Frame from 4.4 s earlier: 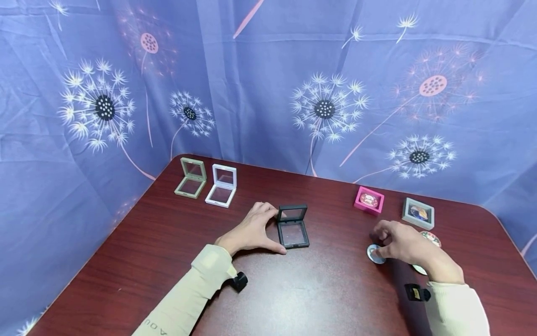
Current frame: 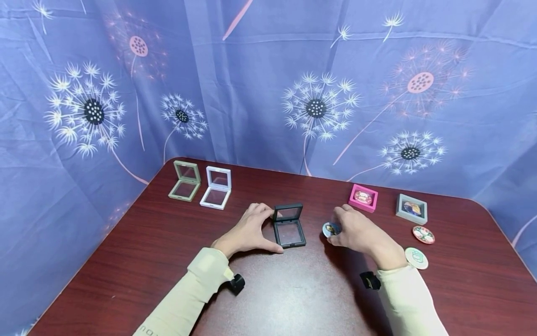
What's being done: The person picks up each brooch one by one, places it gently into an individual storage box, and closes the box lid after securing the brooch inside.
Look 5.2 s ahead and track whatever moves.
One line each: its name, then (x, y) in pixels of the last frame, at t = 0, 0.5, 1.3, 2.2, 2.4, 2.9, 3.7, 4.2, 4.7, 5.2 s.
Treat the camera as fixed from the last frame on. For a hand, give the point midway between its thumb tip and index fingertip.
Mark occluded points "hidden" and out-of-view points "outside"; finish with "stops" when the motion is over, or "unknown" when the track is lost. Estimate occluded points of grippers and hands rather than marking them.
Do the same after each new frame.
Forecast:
round blue brooch: (331, 230) (318, 227) (302, 225) (293, 227) (292, 228) stops
right hand: (334, 233) (321, 233) (306, 229) (296, 231) (296, 232) (295, 232) (293, 232) (293, 229) (299, 213) (298, 209)

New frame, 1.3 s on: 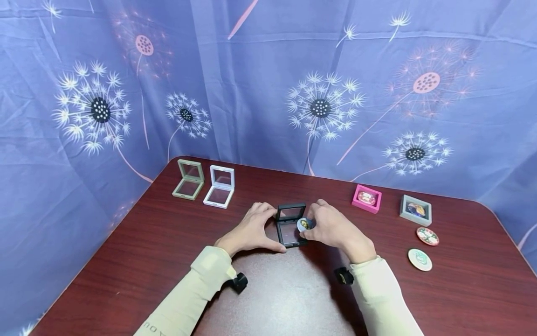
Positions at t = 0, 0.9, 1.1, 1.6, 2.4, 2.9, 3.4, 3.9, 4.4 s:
round blue brooch: (305, 225) (296, 227) (295, 228) stops
right hand: (309, 229) (299, 231) (299, 232) (298, 232) (296, 232) (296, 229) (303, 213) (301, 208) (302, 209)

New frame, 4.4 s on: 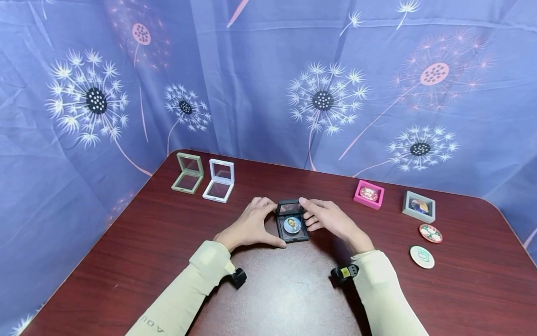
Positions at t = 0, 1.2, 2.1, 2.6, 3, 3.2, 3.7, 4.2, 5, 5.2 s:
right hand: (303, 204) (305, 213) (306, 222) (305, 224) stops

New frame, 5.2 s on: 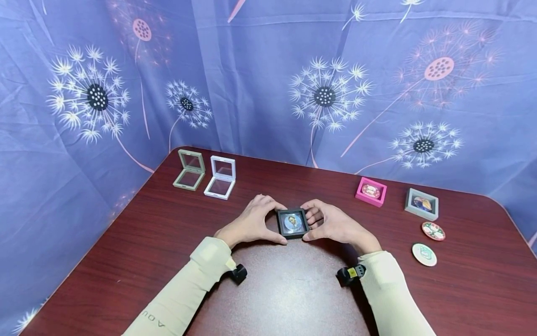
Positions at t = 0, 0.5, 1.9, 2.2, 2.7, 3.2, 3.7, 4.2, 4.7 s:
black display box: (292, 223) (292, 223) (292, 222) (292, 222) (292, 221) (292, 217) (295, 212) (299, 206) (303, 201)
round blue brooch: (292, 222) (292, 222) (292, 222) (292, 222) (291, 220) (292, 217) (295, 210) (299, 205) (303, 200)
left hand: (290, 227) (290, 227) (290, 226) (290, 225) (289, 223) (287, 218) (279, 207) (270, 197) (261, 187)
right hand: (305, 224) (305, 224) (305, 224) (305, 223) (305, 223) (305, 221) (308, 214) (313, 209) (317, 205)

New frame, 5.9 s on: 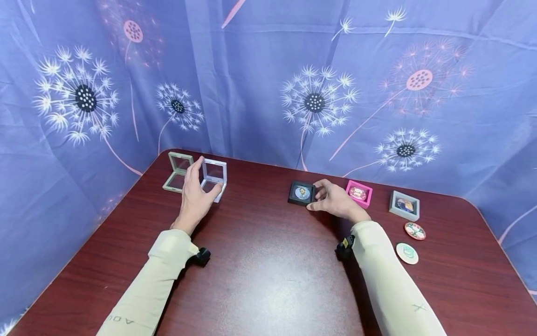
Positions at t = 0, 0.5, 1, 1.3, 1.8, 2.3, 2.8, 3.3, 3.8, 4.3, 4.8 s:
white display box: (212, 180) (212, 180) (213, 181) (214, 181) (218, 184) (221, 187) (224, 190) (226, 191) (231, 192) (245, 195) (248, 196)
left hand: (215, 170) (210, 169) (211, 173) (211, 180) (215, 188) (217, 201) (219, 205) (221, 206) (225, 208) (238, 211) (242, 212)
right hand: (314, 198) (317, 195) (318, 194) (318, 193) (319, 193) (318, 192) (319, 189) (319, 187) (322, 189) stops

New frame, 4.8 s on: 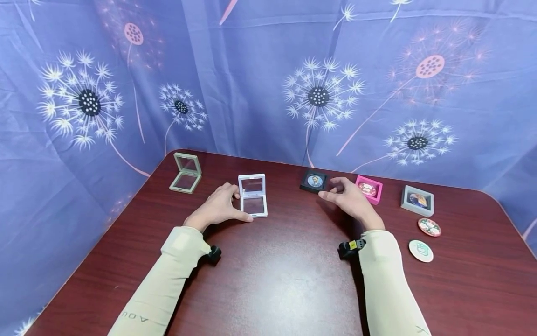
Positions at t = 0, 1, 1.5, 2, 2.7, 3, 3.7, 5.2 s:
white display box: (253, 195) (259, 198) (262, 201) (269, 206) (275, 210) (276, 210) (276, 210) (287, 218)
round red floral brooch: (429, 227) (429, 227) (429, 227) (429, 227) (429, 227) (429, 227) (428, 224) (402, 205)
left hand: (248, 211) (253, 214) (256, 216) (263, 220) (270, 225) (270, 225) (270, 225) (280, 233)
right hand: (328, 189) (357, 188) (377, 194) (395, 202) (422, 219) (430, 225) (436, 229) (407, 212)

